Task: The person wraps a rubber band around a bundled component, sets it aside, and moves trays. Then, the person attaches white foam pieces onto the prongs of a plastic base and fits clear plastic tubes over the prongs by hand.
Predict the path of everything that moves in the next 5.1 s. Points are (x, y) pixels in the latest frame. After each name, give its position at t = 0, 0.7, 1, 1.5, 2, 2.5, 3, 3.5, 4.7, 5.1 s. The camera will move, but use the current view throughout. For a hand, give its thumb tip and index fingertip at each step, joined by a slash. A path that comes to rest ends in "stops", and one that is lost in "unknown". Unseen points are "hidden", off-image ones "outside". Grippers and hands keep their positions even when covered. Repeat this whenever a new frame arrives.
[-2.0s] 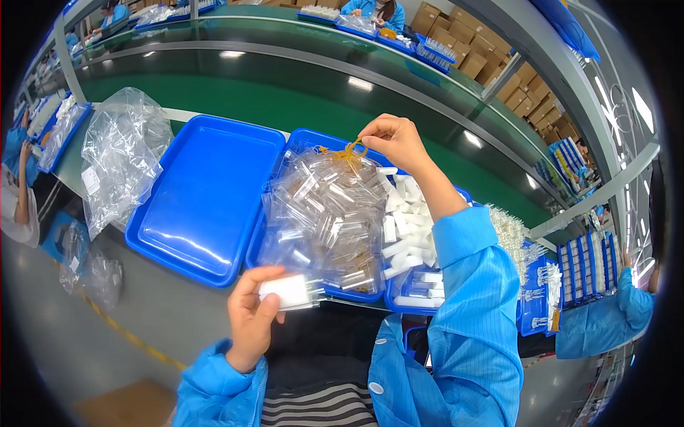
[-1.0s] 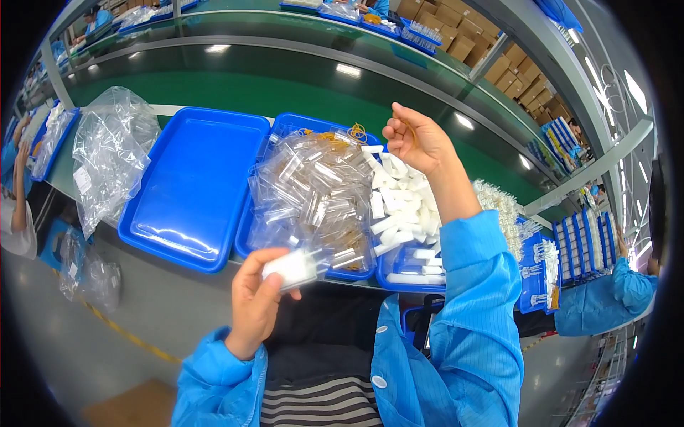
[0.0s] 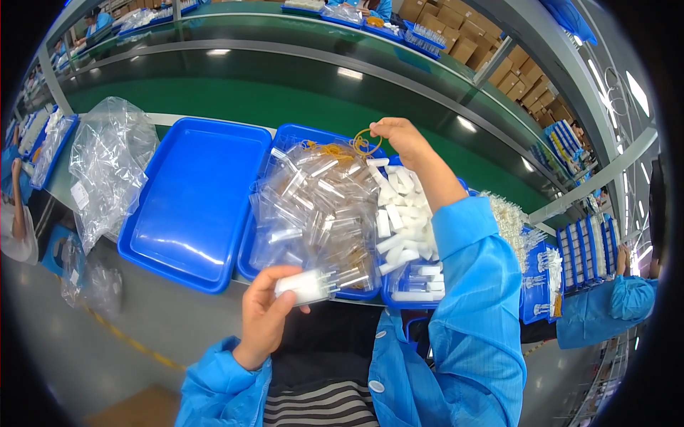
bundled white foam component: (305, 287) (364, 304) (349, 293) (376, 314) (408, 322) (506, 294) (498, 293) stops
yellow rubber band: (368, 141) (372, 300) (378, 306) (370, 312) (392, 316) (497, 296) hidden hidden hidden hidden
left hand: (295, 292)/(298, 269) (352, 310)/(354, 283) (322, 295)/(345, 274) (367, 326)/(369, 300) (385, 311)/(398, 299) (391, 319)/(400, 311) (261, 263)/(260, 256) (207, 258)/(201, 253) (221, 277)/(209, 275) (161, 193)/(152, 185)
right hand: (369, 124)/(371, 134) (367, 325)/(379, 280) (392, 327)/(385, 316) (365, 326)/(382, 292) (388, 321)/(409, 306) (497, 295)/(513, 290) (497, 298)/(509, 292) (429, 269)/(431, 255) (484, 283)/(488, 279) (480, 294)/(483, 292)

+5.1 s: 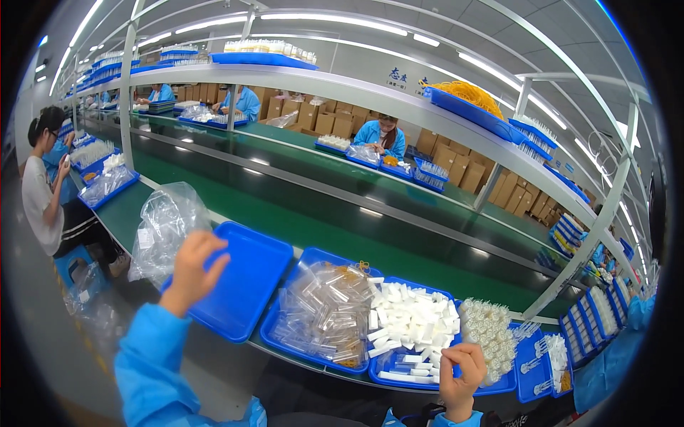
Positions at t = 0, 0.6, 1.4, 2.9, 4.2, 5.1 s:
blue tray of pronged bases: (533, 363) (533, 363) (527, 360) (289, 352) (217, 271) (227, 283)
left hand: (227, 261)/(224, 253) (248, 249)/(254, 234) (254, 266)/(260, 249) (196, 328)/(211, 317) (178, 302)/(157, 291) (194, 317)/(163, 301)
right hand: (444, 357)/(445, 353) (464, 376)/(468, 372) (526, 397)/(521, 398) (420, 350)/(399, 338) (378, 386)/(377, 380) (401, 379)/(401, 376)

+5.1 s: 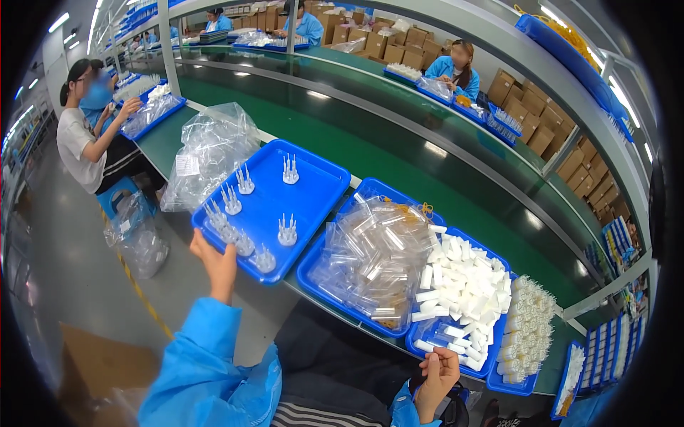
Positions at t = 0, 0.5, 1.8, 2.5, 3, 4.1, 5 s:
pronged plastic base: (263, 259) (273, 246) (258, 260) (299, 266) (370, 309) (379, 344) (379, 336)
white foam piece: hidden hidden hidden (444, 322) (460, 348) (397, 348) (391, 343)
left hand: (229, 245)/(197, 226) (268, 248)/(260, 242) (256, 270)/(267, 250) (291, 277)/(289, 257) (354, 321)/(362, 295) (375, 354)/(390, 329) (371, 347)/(382, 322)
right hand: (435, 354)/(436, 351) (433, 335)/(442, 326) (419, 315)/(429, 304) (448, 330)/(453, 322) (459, 352)/(467, 351) (406, 356)/(417, 345) (469, 344)/(473, 336)

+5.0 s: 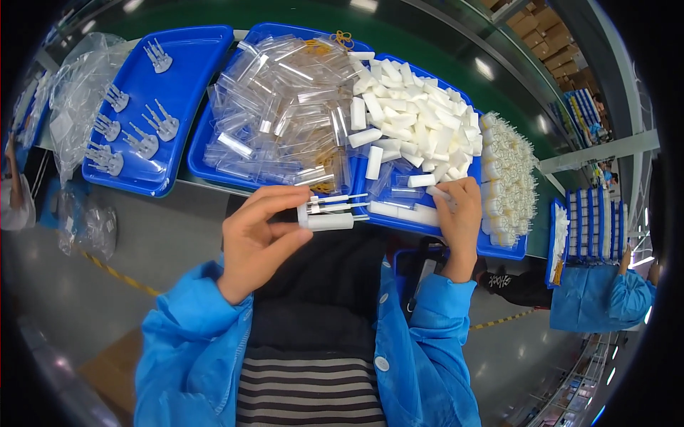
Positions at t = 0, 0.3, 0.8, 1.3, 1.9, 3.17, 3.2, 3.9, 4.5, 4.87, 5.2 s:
pronged plastic base: (321, 211) (321, 216) (322, 219) (322, 217) (309, 205) (322, 224) (322, 224) (321, 226) (322, 225) (318, 214) (319, 215)
white foam piece: (330, 222) (333, 226) (334, 231) (333, 231) (316, 217) (333, 235) (333, 235) (332, 240) (330, 235) (329, 224) (330, 225)
white foam piece: (439, 193) (454, 193) (344, 212) (347, 211) (315, 202) (325, 220) (324, 220) hidden hidden hidden hidden
white foam piece: hidden hidden hidden (416, 185) (422, 185) (383, 203) (382, 205) (349, 219) (326, 221) (324, 206) (323, 204)
left hand: (306, 233)/(307, 194) (308, 236)/(309, 203) (309, 238)/(310, 208) (306, 235)/(311, 202) (296, 230)/(296, 193) (310, 244)/(310, 215) (310, 245)/(309, 216) (308, 247)/(309, 217) (308, 249)/(310, 225) (306, 235)/(302, 198) (307, 238)/(302, 196)
right hand: (442, 200)/(444, 189) (459, 197)/(461, 185) (361, 222)/(362, 210) (370, 220)/(365, 197) (429, 195)/(435, 179) (394, 200)/(398, 187) (393, 201)/(398, 192) (366, 226)/(366, 202) (378, 222)/(389, 199) (434, 193)/(441, 186) (432, 193)/(438, 187)

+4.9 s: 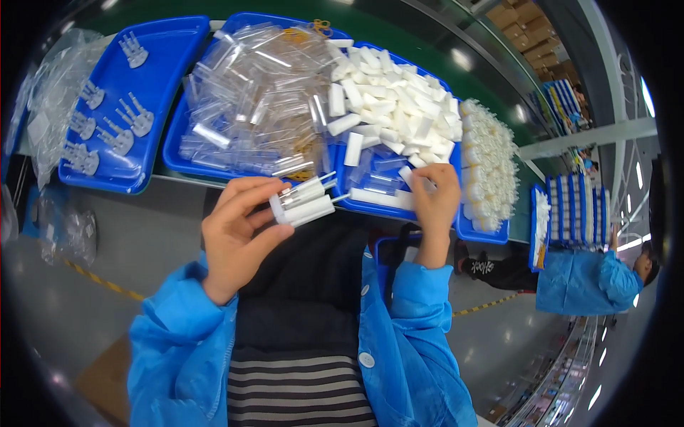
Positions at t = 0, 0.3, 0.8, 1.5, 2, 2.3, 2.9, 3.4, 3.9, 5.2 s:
pronged plastic base: (298, 203) (299, 204) (308, 217) (300, 212) (298, 207) (304, 212) (300, 216) (298, 214) (294, 214) (279, 201)
white foam piece: (310, 212) (311, 214) (320, 229) hidden hidden hidden hidden hidden hidden hidden
white foam piece: (409, 176) (413, 177) (363, 201) (307, 211) (303, 194) (311, 197) (305, 195) (301, 195) (296, 194) hidden
white foam piece: hidden hidden hidden hidden (434, 180) (386, 191) (346, 203) (322, 210) (312, 207) hidden
left hand: (287, 225)/(281, 187) (288, 229)/(281, 185) (293, 239)/(291, 201) (285, 233)/(287, 196) (286, 227)/(282, 190) (292, 235)/(289, 196) (290, 239)/(287, 205) (289, 236)/(286, 202) (286, 238)/(283, 204) (267, 223)/(270, 190)
right hand: (414, 179)/(422, 171) (413, 179)/(418, 172) (373, 200)/(383, 189) (345, 220)/(345, 203) (425, 180)/(426, 167) (394, 194)/(400, 179) (359, 200)/(363, 189) (349, 210)/(338, 194) (335, 220)/(325, 198) (392, 188)/(393, 176)

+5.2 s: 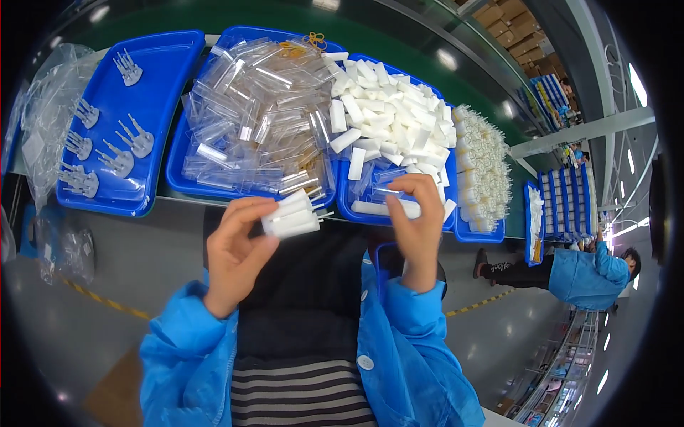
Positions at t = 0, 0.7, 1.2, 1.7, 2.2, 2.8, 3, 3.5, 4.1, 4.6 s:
pronged plastic base: (287, 218) (290, 222) (274, 229) (275, 229) (275, 229) (273, 230) (273, 230) (277, 233) (290, 225) (258, 217)
clear plastic tube: (389, 192) (373, 210) (320, 227) (324, 220) (330, 227) (324, 228) (324, 227) (320, 224) (295, 228) (264, 221)
left hand: (277, 239)/(278, 207) (295, 245)/(288, 213) (289, 246)/(279, 218) stops
right hand: (394, 199)/(395, 187) (377, 215)/(372, 196) (329, 243)/(320, 217) (336, 232)/(328, 211) (341, 228)/(336, 209) (340, 228)/(332, 207) (340, 226)/(331, 205) (324, 222)/(325, 194) (277, 245)/(312, 199) (395, 183)/(397, 168)

